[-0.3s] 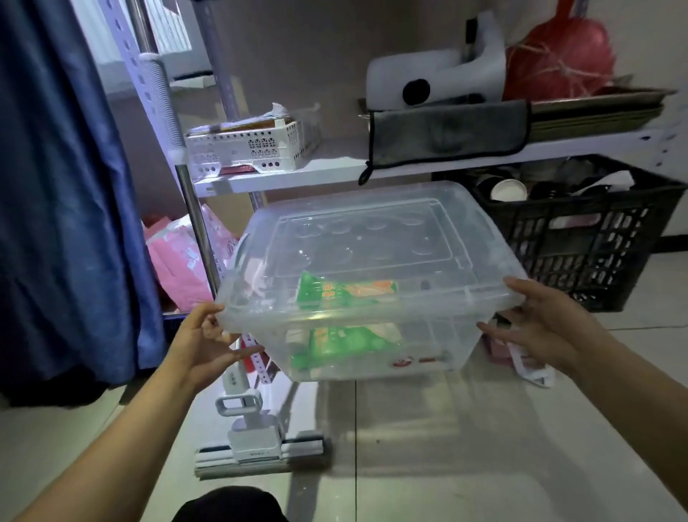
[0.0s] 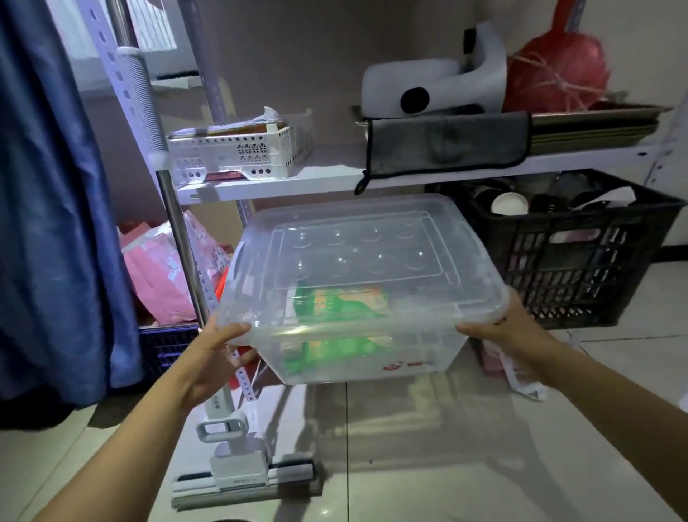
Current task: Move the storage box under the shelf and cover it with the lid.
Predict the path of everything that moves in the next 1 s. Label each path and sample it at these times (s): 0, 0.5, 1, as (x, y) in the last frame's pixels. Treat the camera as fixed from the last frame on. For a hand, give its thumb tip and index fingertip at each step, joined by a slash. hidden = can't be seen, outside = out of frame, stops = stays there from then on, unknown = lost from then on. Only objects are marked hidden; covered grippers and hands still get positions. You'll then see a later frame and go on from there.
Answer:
clear plastic storage box with lid: (360, 293) (351, 272) (342, 254)
left hand: (254, 329)/(250, 298) (276, 300)/(272, 283) (269, 244)/(270, 226)
right hand: (453, 327)/(471, 282) (442, 291)/(443, 265) (417, 232)/(420, 215)

